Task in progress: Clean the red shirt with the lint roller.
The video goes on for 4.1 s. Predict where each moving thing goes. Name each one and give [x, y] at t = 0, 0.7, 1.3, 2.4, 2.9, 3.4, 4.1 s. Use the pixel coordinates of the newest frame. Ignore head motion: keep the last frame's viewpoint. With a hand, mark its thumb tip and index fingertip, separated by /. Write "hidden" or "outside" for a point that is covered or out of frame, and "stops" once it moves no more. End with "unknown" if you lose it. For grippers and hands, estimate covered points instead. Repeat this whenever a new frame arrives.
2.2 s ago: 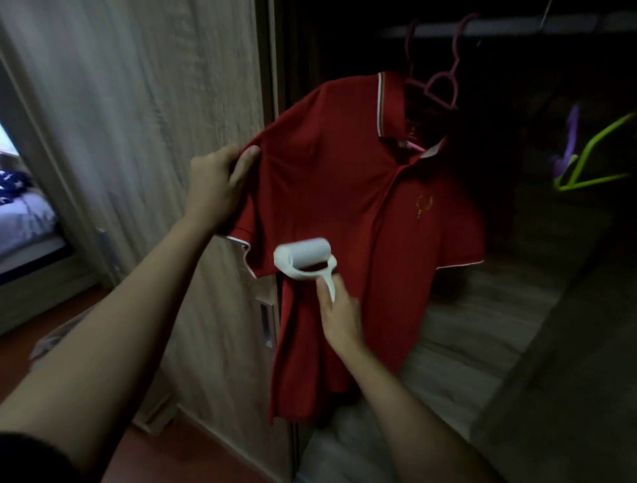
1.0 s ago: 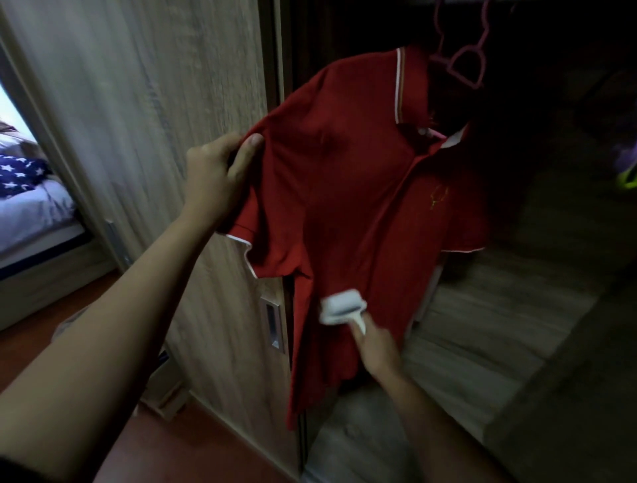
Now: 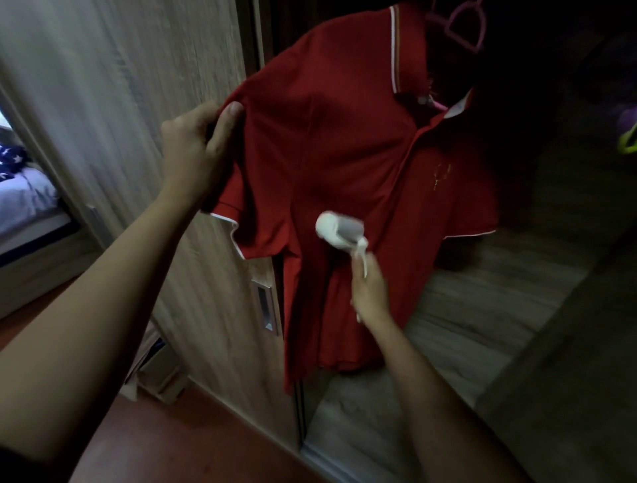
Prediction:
white lint roller: [342, 233] [422, 163] [376, 233] [395, 180] [335, 312] [344, 201] [344, 152]
red polo shirt with white trim: [353, 184] [347, 187] [341, 185] hidden [350, 180] [350, 171] [340, 202]
right hand: [356, 251]/[349, 260] [436, 175]/[424, 187] [396, 239]/[387, 253] [405, 200]/[396, 211] [343, 311]/[346, 316] [352, 225]/[352, 232] [371, 174]/[363, 191]

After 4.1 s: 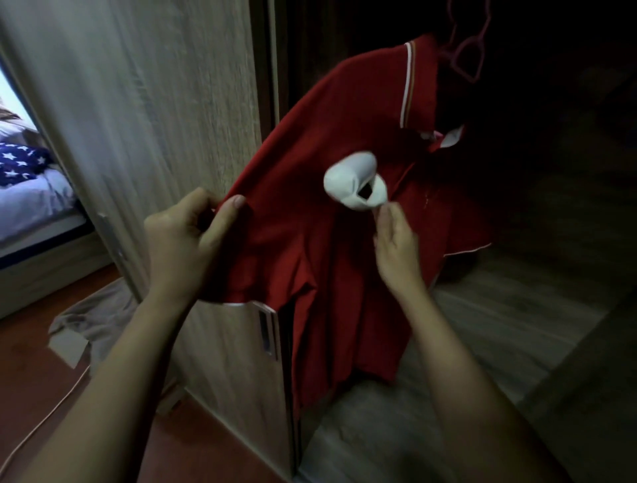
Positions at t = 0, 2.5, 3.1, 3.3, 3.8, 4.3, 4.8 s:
white lint roller: [355, 182] [371, 353] [527, 332] [591, 450] hidden hidden hidden
red polo shirt with white trim: [348, 229] [389, 234] [463, 273] [433, 77] stops
left hand: [236, 195]/[227, 215] [299, 252]/[282, 264] [423, 337]/[393, 341] [430, 442]/[410, 433] outside unknown
right hand: [382, 205]/[372, 222] [377, 364]/[379, 366] [529, 355]/[536, 348] [592, 475]/[599, 464] unknown

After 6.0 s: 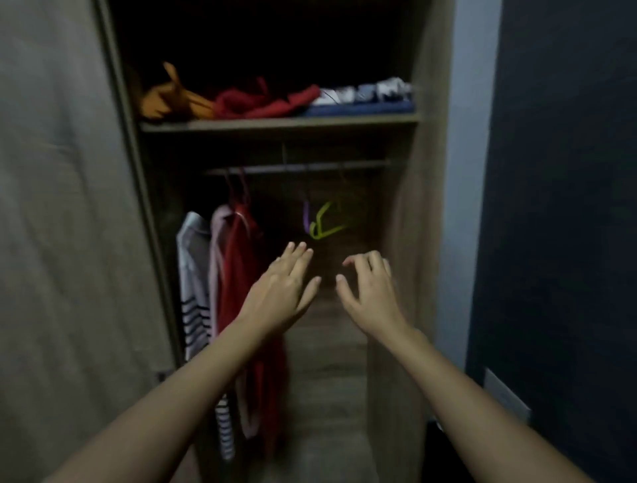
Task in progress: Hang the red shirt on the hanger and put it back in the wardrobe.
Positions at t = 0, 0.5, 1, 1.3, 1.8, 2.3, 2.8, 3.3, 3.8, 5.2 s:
red polo shirt with orange trim: [261, 103] [261, 103] [242, 104] [249, 105] [264, 55] [334, 103] [294, 294] [285, 311] [292, 302] [313, 342]
left hand: [311, 274]/[298, 251] [214, 135]/[199, 106] [204, 103]/[194, 84] [202, 104]/[195, 91] [185, 87]/[160, 60] [226, 75]/[201, 37] [276, 188]/[269, 194] [276, 216]/[289, 212] [260, 245]/[264, 232] [243, 265]/[268, 255]
right hand: [333, 271]/[340, 261] [250, 127]/[261, 107] [223, 114]/[237, 69] [240, 115]/[243, 86] [248, 41]/outside [303, 85]/[295, 29] [309, 249]/[296, 217] [275, 241]/[279, 223] [277, 206]/[274, 198] [368, 248]/[341, 254]

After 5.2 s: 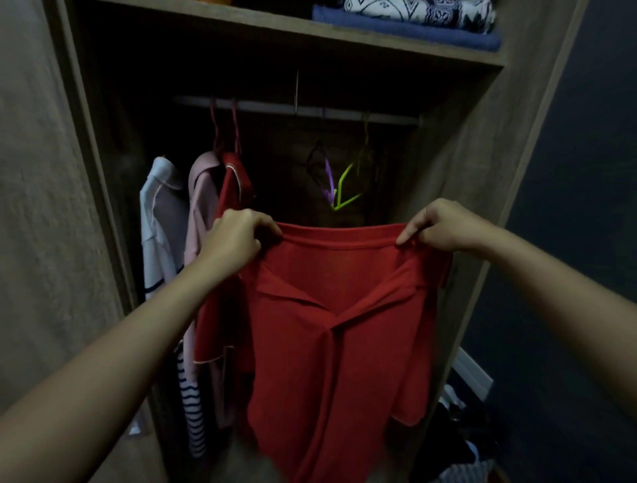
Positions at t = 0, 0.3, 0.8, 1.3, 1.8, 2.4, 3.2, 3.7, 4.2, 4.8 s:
red polo shirt with orange trim: [333, 344] [370, 347] [408, 298] [374, 322] [353, 348] [410, 419] [402, 440] [362, 423] [361, 423] [320, 407]
purple hanger: [328, 179] [328, 179] [326, 136] [296, 205] [258, 268] [328, 281] [375, 318] [381, 272] [353, 263] [324, 254]
left hand: [248, 243]/[283, 231] [316, 175]/[309, 170] [328, 146]/[323, 154] [287, 217]/[282, 215] [197, 310]/[195, 311] [284, 284]/[279, 268] [270, 348]/[291, 307] [308, 289]/[292, 255] [272, 269]/[288, 261] [269, 292]/[275, 286]
right hand: [430, 233]/[395, 239] [408, 220]/[378, 220] [423, 206]/[395, 200] [391, 233]/[369, 221] [380, 231]/[368, 207] [352, 249]/[382, 256] [403, 308]/[429, 306] [403, 256]/[410, 265] [435, 250]/[417, 253] [383, 237]/[368, 234]

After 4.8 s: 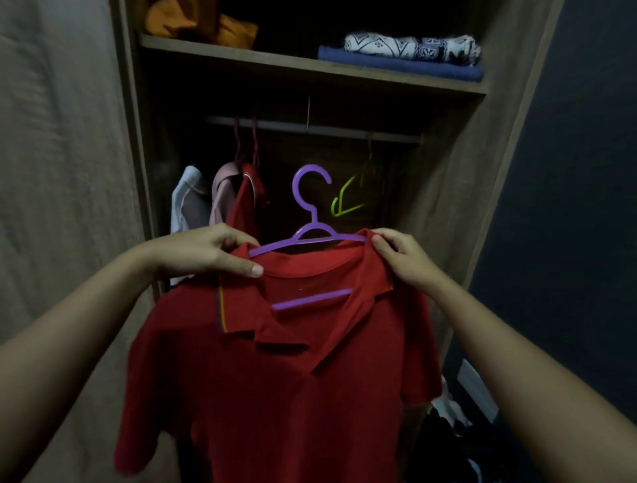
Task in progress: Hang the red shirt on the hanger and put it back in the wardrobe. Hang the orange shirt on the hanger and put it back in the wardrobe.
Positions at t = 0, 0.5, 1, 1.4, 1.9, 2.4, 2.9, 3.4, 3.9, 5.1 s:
red polo shirt with white trim: [245, 209] [245, 209] [241, 267] [264, 251] [260, 246] [242, 233] stops
red polo shirt with orange trim: [299, 368] [276, 336] [304, 277] [309, 249] [316, 253] [296, 176] stops
purple hanger: [313, 247] [294, 226] [315, 162] [315, 128] [320, 147] hidden hidden hidden [319, 145] [319, 145]
orange shirt: [197, 24] [197, 24] [197, 24] [197, 24] [197, 24] [197, 24] [232, 10] [291, 141] [317, 256] [337, 280]
left hand: [263, 271]/[269, 268] [285, 249]/[274, 261] [260, 198]/[243, 179] [268, 196]/[266, 173] [274, 192]/[265, 180] outside [243, 13]/[242, 1] [290, 108]/[291, 102] [295, 191]/[296, 182] [301, 209]/[302, 206]
right hand: [368, 238]/[355, 235] [299, 222]/[289, 231] [296, 193]/[306, 171] [307, 158]/[305, 150] [310, 165]/[314, 172] [288, 72]/[305, 41] [287, 70]/[305, 26] [299, 151]/[301, 101] [337, 244]/[330, 239] [367, 174]/[365, 184]

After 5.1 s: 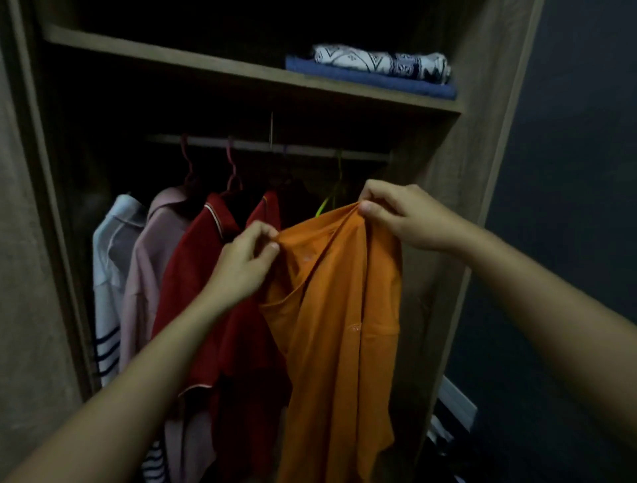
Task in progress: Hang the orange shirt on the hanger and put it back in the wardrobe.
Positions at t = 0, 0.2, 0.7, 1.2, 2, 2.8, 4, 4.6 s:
orange shirt: [338, 339] [339, 359] [318, 423] [332, 420] [331, 443] [415, 349] [355, 359] [353, 404]
lime green hanger: [323, 204] [323, 204] [323, 204] [323, 204] [323, 204] [342, 228] [290, 323] [294, 283]
left hand: [276, 244]/[278, 240] [288, 245]/[293, 238] [257, 318]/[287, 309] [247, 295]/[276, 290] [256, 342]/[274, 347] [343, 210]/[328, 202] [214, 347]/[216, 339] [325, 404]/[312, 386]
right hand: [360, 202]/[357, 212] [388, 228]/[385, 234] [394, 300]/[395, 291] [390, 314]/[387, 324] [409, 344]/[385, 343] [423, 261]/[394, 250] [346, 275]/[333, 251] [314, 244]/[330, 254]

